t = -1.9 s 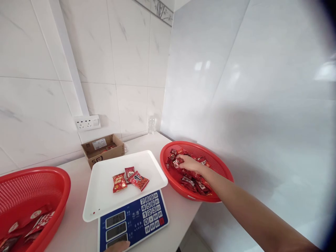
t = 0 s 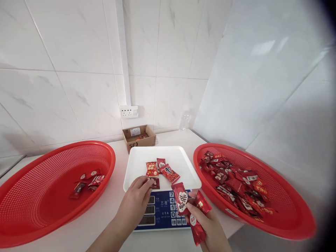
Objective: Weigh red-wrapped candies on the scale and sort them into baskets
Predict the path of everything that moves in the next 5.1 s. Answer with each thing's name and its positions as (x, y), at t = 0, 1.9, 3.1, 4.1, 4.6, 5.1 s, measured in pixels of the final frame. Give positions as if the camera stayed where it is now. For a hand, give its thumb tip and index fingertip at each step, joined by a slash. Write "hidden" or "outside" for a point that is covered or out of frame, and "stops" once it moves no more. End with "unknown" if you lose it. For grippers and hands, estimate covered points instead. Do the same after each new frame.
red candy with white heart label: (181, 199) (168, 197) (166, 183) stops
red candy with round white label: (195, 225) hidden (175, 220) (167, 212) (164, 215) (161, 177)
shiny red candy: (202, 203) (183, 211) (172, 199) (193, 211) (189, 211) (189, 176)
right hand: (187, 201)/(189, 197) (171, 205)/(171, 203) (165, 197)/(164, 186) (177, 207)/(172, 205) (174, 208)/(173, 212) (180, 173)/(179, 170)

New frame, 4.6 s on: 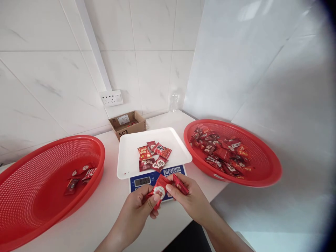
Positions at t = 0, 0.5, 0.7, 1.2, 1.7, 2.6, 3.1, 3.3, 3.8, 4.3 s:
red candy with yellow print: (144, 152) (144, 152) (144, 152) (144, 152) (144, 152) (144, 152) (144, 152) (141, 151) (137, 147) (162, 245)
red candy with round white label: (159, 192) (153, 159) stops
shiny red candy: (180, 184) (179, 154) (190, 179) (209, 180) hidden hidden hidden hidden hidden hidden
left hand: (161, 191)/(159, 203) (154, 205)/(151, 217) (162, 245)/(161, 247) outside outside/(169, 251) outside/(163, 248) outside/(162, 248) outside/(163, 248) (153, 248)/(158, 234) (167, 242)/(172, 244)
right hand: (166, 185)/(166, 188) (170, 153)/(169, 149) (179, 182)/(180, 173) (195, 181)/(195, 166) (170, 173)/(167, 164) (164, 148)/(161, 143) (143, 145)/(145, 142) (136, 154)/(141, 148) (136, 140)/(139, 142) (164, 239)/(168, 236)

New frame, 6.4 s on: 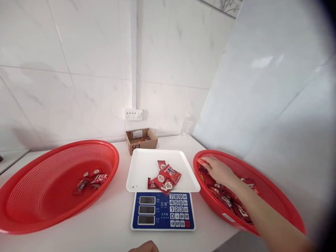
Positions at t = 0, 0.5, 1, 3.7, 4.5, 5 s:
red plastic basket with a few candies: (60, 183) (60, 183) (60, 183) hidden outside outside
red plastic basket: hidden outside outside outside (70, 160) (76, 165)
small orange-red candy: (203, 163) (152, 174) stops
right hand: (203, 163)/(199, 162) (168, 176)/(157, 171) unknown

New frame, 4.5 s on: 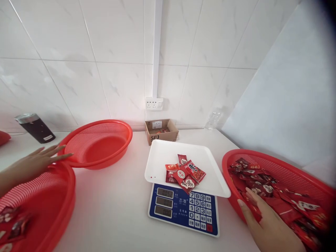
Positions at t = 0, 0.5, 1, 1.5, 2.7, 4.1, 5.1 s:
red plastic basket: (97, 143) (100, 148) (107, 151) stops
red patterned candy with black character: (194, 171) (194, 171) (194, 171) (194, 171) (194, 171) (194, 171) (169, 167)
dark maroon candy: (171, 177) (171, 177) (171, 177) hidden (123, 146) hidden (117, 157)
left hand: (51, 155)/(67, 155) (101, 168)/(104, 159) (130, 169)/(133, 159) (185, 185)/(186, 165) (127, 146)/(125, 143) (132, 153)/(131, 142) (170, 171)/(166, 156)
right hand: (241, 202)/(246, 189) (240, 201)/(245, 190) (241, 200)/(244, 191) (243, 202)/(242, 190) (241, 201)/(239, 191) (216, 186)/(212, 173) (170, 174)/(167, 153)

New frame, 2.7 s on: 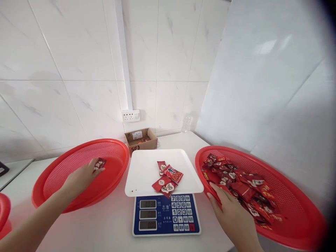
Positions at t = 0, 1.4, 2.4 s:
red patterned candy with black character: (173, 174) (173, 174) (149, 177)
dark maroon candy: (99, 165) hidden (91, 178)
left hand: (104, 164)/(102, 160) (109, 171)/(107, 159) (146, 181)/(144, 167)
right hand: (211, 193)/(210, 185) (190, 185)/(186, 174) (148, 183)/(144, 164)

